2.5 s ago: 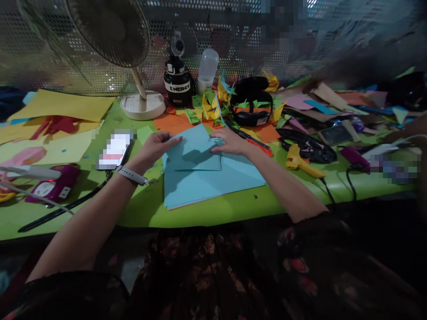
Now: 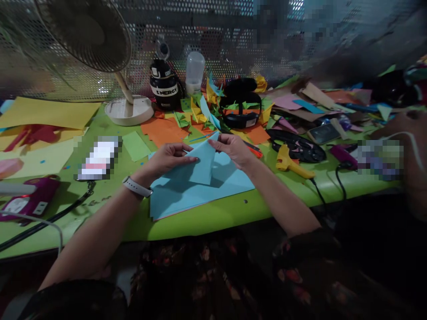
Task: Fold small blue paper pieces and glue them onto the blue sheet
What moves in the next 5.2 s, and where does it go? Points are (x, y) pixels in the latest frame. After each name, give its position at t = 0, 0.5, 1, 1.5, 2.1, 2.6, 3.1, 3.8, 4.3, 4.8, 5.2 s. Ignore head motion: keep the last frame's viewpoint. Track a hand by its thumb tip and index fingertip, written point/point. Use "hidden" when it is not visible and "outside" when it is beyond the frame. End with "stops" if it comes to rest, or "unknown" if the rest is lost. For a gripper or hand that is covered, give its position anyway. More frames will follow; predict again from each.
light blue folded paper triangle: (201, 164) (201, 167) (200, 168) (199, 173) (195, 178) (192, 180) (193, 184) (207, 148) (198, 153) (198, 171) (197, 166)
left hand: (199, 159)/(195, 153) (198, 162)/(196, 157) (199, 164)/(197, 162) (203, 165)/(193, 167) (204, 162)/(191, 168) (204, 166)/(188, 171) (204, 159)/(195, 169) (186, 152)/(181, 130) (188, 157)/(191, 154) (187, 179)/(189, 178) (188, 175)/(184, 176)
right hand: (207, 142)/(212, 147) (205, 142)/(214, 150) (203, 143)/(214, 153) (199, 149)/(210, 155) (198, 152)/(203, 154) (217, 129)/(221, 139) (195, 154)/(205, 159) (230, 123)/(230, 129) (204, 159)/(200, 153) (202, 177)/(202, 177) (201, 174)/(206, 174)

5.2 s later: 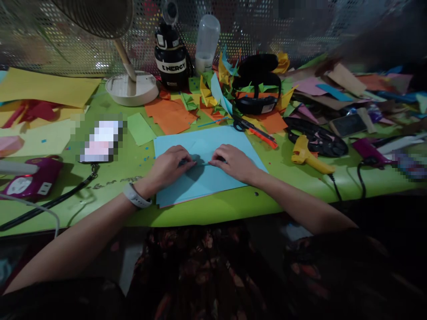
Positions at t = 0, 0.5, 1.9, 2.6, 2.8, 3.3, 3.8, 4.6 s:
light blue folded paper triangle: (202, 154) (200, 154) (205, 154) (216, 154) (217, 152) (209, 156) (206, 158) (205, 160)
left hand: (196, 163)/(191, 164) (184, 162)/(172, 163) (216, 194)/(207, 158) (218, 195)/(208, 159) unknown
right hand: (209, 162)/(214, 163) (209, 161)/(214, 161) (211, 162)/(214, 161) (232, 158)/(237, 160) (238, 152)/(241, 155) (209, 182)/(208, 156) stops

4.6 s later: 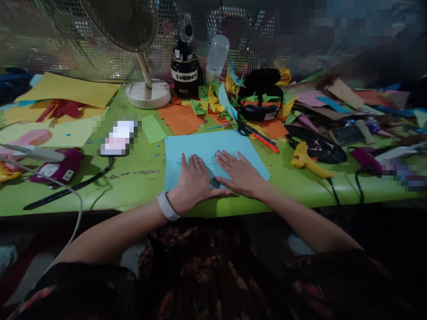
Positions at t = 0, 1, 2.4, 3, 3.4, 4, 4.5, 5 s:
left hand: (230, 192)/(202, 159) (222, 194)/(212, 159) (208, 195)/(190, 161) (199, 167)/(199, 159) (199, 163)/(200, 164) (200, 158)/(199, 160) (195, 158)/(188, 161) (221, 185)/(215, 156)
right hand: (215, 180)/(214, 157) (214, 179)/(213, 157) (238, 174)/(241, 157) (223, 163)/(221, 162) (221, 161)/(221, 161) (219, 158)/(220, 158) stops

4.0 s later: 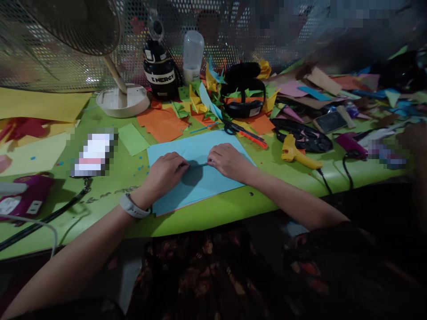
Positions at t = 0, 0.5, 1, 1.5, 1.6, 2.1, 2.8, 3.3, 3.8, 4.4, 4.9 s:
light blue folded paper triangle: (197, 160) (196, 163) (201, 163) (204, 163) (204, 164) (212, 161) (202, 160) (202, 163) stops
left hand: (188, 166)/(187, 168) (182, 167)/(176, 170) (212, 193)/(203, 162) (214, 193)/(202, 162) (214, 194)/(203, 162) (214, 194)/(205, 163) (213, 193)/(202, 162) (213, 193)/(204, 163) (214, 193)/(203, 164) (214, 193)/(204, 163) (197, 198)/(182, 165)
right hand: (207, 163)/(209, 163) (207, 163)/(212, 163) (208, 163)/(212, 164) (209, 162)/(213, 164) (210, 162)/(214, 164) (227, 155)/(232, 158) (201, 184)/(201, 163) (202, 185)/(201, 164) (203, 185)/(201, 164) (203, 185)/(202, 164) (220, 181)/(221, 161)

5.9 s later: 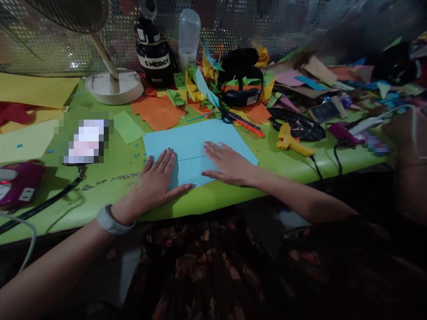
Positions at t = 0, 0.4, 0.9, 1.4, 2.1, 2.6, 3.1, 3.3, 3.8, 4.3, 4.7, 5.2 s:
light blue folded paper triangle: (193, 156) (201, 153) (200, 152) (201, 152) (200, 153) (197, 152) (186, 129) (181, 134) (184, 132) (183, 132) (186, 130) (193, 133)
left hand: (190, 187)/(176, 154) (190, 186)/(176, 155) (203, 158)/(189, 163) (204, 155)/(192, 165) (183, 163)/(165, 169) (159, 141)/(143, 149) (188, 124)/(182, 142) (182, 119)/(177, 131) (185, 128)/(181, 137) (183, 128)/(182, 137) (186, 129)/(190, 137) (194, 136)/(196, 137)
right hand: (202, 175)/(203, 149) (223, 156)/(226, 147) (204, 157)/(213, 155) (202, 158)/(214, 154) (219, 158)/(232, 151) (212, 154)/(215, 148) (189, 137)/(198, 139) (194, 128)/(195, 130) (188, 156)/(175, 161) (186, 150)/(180, 150) (186, 141)/(187, 140) (191, 141)/(191, 134)

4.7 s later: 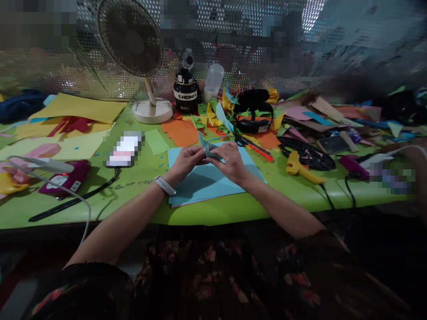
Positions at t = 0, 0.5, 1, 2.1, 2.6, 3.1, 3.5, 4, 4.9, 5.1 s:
left hand: (209, 147)/(210, 154) (214, 154)/(214, 154) (202, 141)/(203, 144) (205, 145)/(203, 144) (204, 144)/(202, 146) (204, 144)/(201, 147) (205, 144)/(202, 146) (205, 143)/(200, 148) (209, 150)/(202, 147) (210, 150)/(203, 146)
right hand: (206, 157)/(206, 156) (209, 157)/(209, 152) (218, 142)/(227, 135) (210, 151)/(213, 150) (212, 150)/(213, 152) (211, 150)/(213, 153) (212, 150)/(213, 152) (215, 147)/(218, 155) (216, 145)/(221, 153) (216, 145)/(222, 154)

